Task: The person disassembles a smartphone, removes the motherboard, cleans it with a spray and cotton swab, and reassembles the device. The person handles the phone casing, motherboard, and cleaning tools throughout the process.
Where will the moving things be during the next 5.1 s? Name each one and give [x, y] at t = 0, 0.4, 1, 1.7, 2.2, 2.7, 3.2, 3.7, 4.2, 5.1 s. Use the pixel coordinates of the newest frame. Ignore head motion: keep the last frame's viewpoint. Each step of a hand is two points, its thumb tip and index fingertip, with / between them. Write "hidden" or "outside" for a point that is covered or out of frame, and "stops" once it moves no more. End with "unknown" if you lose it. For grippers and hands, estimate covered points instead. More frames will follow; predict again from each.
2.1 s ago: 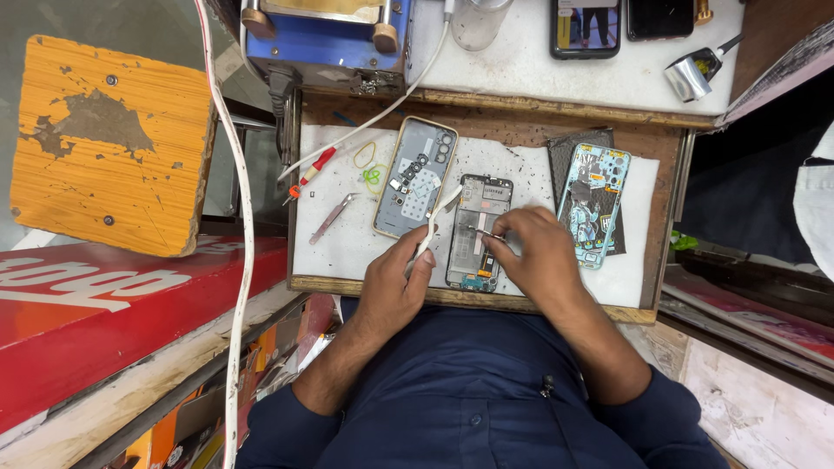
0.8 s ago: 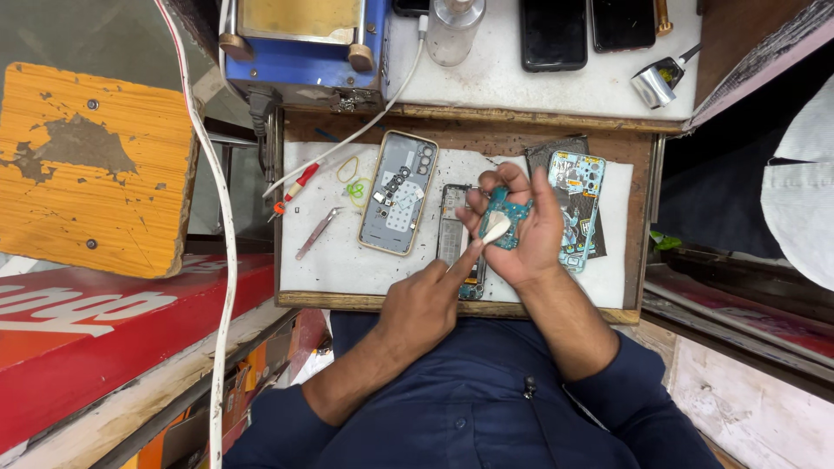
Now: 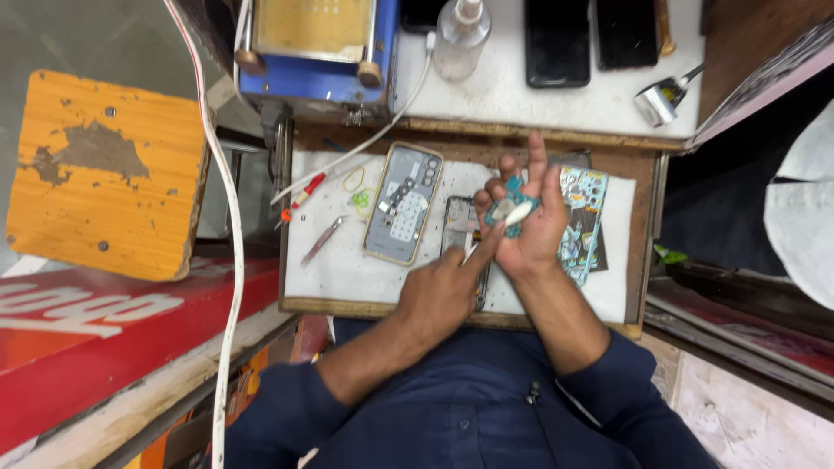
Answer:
white toothbrush: [490, 234] [484, 255] [494, 226] [486, 234] [482, 245] [479, 242] [490, 250] [493, 256] [489, 230] [475, 237]
left hand: [467, 285]/[499, 237] [463, 288]/[497, 237] [473, 274]/[498, 221] [465, 272]/[491, 220] [463, 277]/[488, 221] [461, 284]/[483, 229] [466, 286]/[499, 243] [464, 285]/[494, 242] [466, 274]/[497, 231] [462, 277]/[477, 225]
right hand: [562, 164]/[535, 137] [572, 162]/[545, 132] [575, 161]/[540, 124] [572, 166]/[532, 132] [572, 163]/[532, 127] [564, 156]/[533, 121] [576, 161]/[558, 124] [573, 167]/[550, 133] [565, 170]/[498, 149] [563, 172]/[511, 142]

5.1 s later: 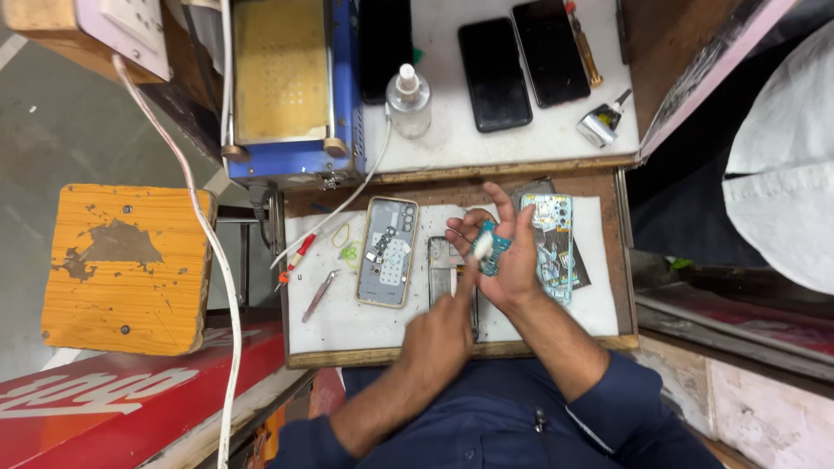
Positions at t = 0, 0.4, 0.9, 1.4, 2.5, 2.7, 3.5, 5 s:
white toothbrush: [469, 272] [472, 270] [468, 253] [468, 258] [449, 233] [445, 242] [474, 270] [478, 268]
left hand: [464, 314]/[468, 261] [470, 308]/[471, 256] [464, 298]/[468, 247] [464, 296]/[472, 247] [458, 249]/[456, 247] [439, 265]/[439, 233] [462, 315]/[483, 266] [465, 308]/[482, 258]
right hand: [537, 199]/[484, 181] [526, 192]/[477, 176] [534, 187]/[480, 171] [526, 190]/[477, 175] [533, 214]/[477, 206] [543, 207]/[499, 208] [536, 210]/[484, 207] [548, 196]/[493, 189]

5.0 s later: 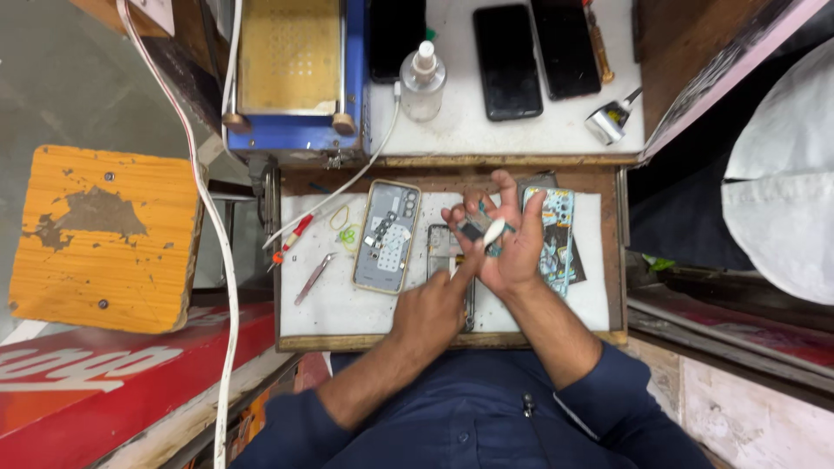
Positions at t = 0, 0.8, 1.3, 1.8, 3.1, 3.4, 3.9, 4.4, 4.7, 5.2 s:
white toothbrush: [473, 258] [460, 252] [464, 264] [444, 225] [454, 259] [477, 273] [462, 255] [462, 262] [481, 283] [474, 281]
teal phone motherboard: [483, 231] [491, 238] [489, 239] [481, 251] [497, 245] [488, 245] [487, 246] [482, 253] stops
left hand: [457, 297]/[478, 249] [444, 288]/[473, 242] [459, 289]/[461, 248] [466, 252]/[465, 260] [454, 288]/[452, 277] [460, 286]/[455, 285] [460, 282]/[452, 285] [461, 286]/[452, 285] stops
right hand: [548, 190]/[494, 179] [553, 203]/[500, 188] [547, 203]/[500, 192] [542, 215]/[492, 205] [554, 201]/[514, 206] [548, 199]/[506, 207] [544, 198]/[496, 203] [539, 203]/[489, 207] stops

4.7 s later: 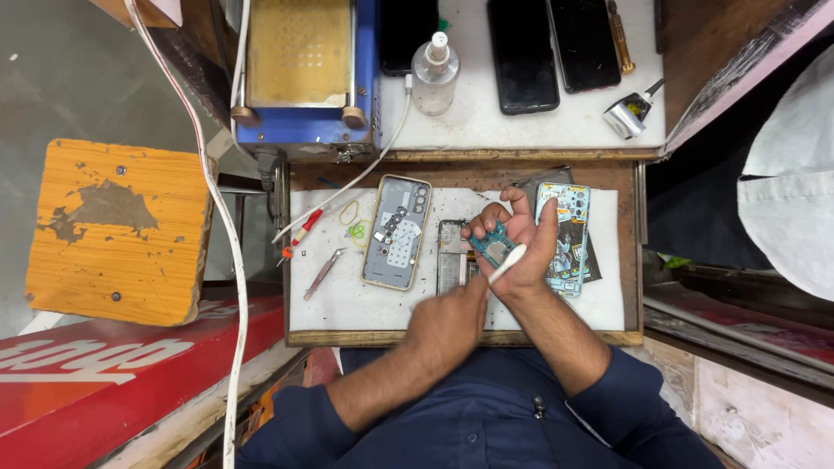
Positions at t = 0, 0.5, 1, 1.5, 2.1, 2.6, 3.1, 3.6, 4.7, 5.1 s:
white toothbrush: [491, 280] [484, 277] [488, 281] [429, 233] [380, 222] [311, 255] stops
teal phone motherboard: [494, 245] [489, 246] [492, 246] [487, 256] [479, 241] [487, 250] [451, 238] [431, 228] [449, 230] [465, 236]
left hand: [481, 286]/[472, 286] [475, 285]/[466, 285] [480, 293]/[469, 290] [459, 258]/[457, 245] [385, 242]/[386, 224] [365, 267]/[353, 243] [443, 264]/[428, 219] [424, 254]/[406, 211] [440, 255]/[427, 212] [451, 260]/[447, 216]
right hand: [555, 198]/[504, 199] [555, 201]/[502, 200] [555, 198]/[504, 197] [538, 202]/[487, 207] [499, 239]/[489, 228] [503, 245]/[498, 224] [497, 239]/[489, 222] [483, 265]/[483, 249] [488, 264]/[490, 251] [483, 275]/[490, 252]

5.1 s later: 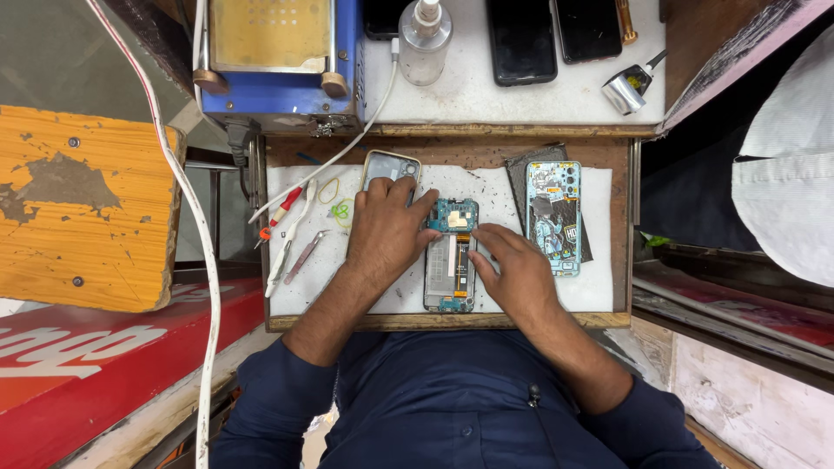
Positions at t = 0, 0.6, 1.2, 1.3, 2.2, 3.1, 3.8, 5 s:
small phone camera module: hidden hidden [370, 218] [370, 218] [370, 218] [373, 229] [378, 229] [378, 240]
left hand: [438, 240]/[434, 194] [437, 241]/[439, 202] [364, 230]/[360, 208] [368, 232]/[367, 209] [364, 237]/[362, 222] [380, 240]/[370, 225] [377, 236]/[376, 226] [377, 248]/[375, 231]
right hand: [470, 255]/[477, 232] [471, 249]/[480, 211] [459, 238]/[464, 200] [455, 238]/[459, 199] [456, 240]/[460, 205] [456, 239]/[462, 207] [395, 245]/[390, 218] [387, 246]/[387, 232]

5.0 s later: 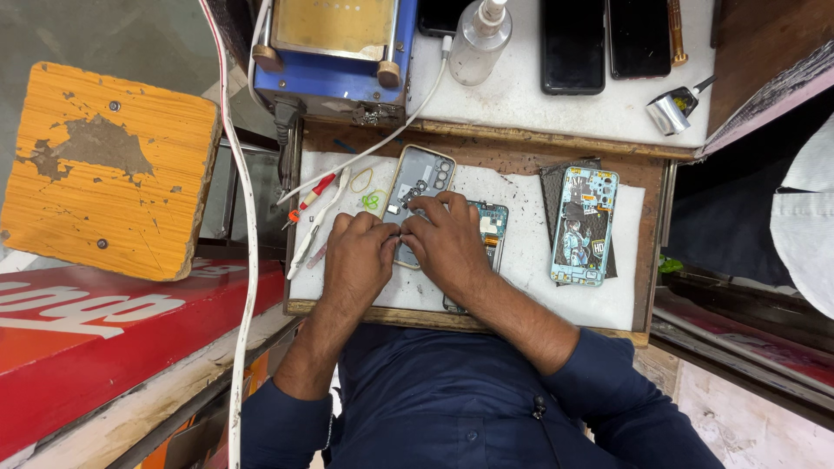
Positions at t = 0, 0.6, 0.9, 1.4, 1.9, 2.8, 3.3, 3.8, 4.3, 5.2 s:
small phone camera module: [399, 234] [414, 223] [416, 225] [411, 223] [410, 223] [398, 221] [398, 219] [402, 219] [402, 216] [391, 210]
left hand: [395, 243]/[396, 226] [406, 238]/[407, 216] [411, 233]/[413, 211] [407, 230]/[406, 219] [409, 236]/[408, 206] [398, 227]/[397, 217] [395, 227]/[397, 213] [398, 226]/[402, 215] [399, 222]/[401, 212] [397, 218]/[405, 205]
right hand: [405, 242]/[408, 229] [422, 230]/[427, 219] [421, 227]/[419, 224] [419, 225]/[414, 222] [417, 225]/[414, 233] [499, 222]/[504, 197] [474, 243]/[481, 209] [473, 243]/[485, 209] [477, 241]/[488, 213] [473, 228]/[460, 205]

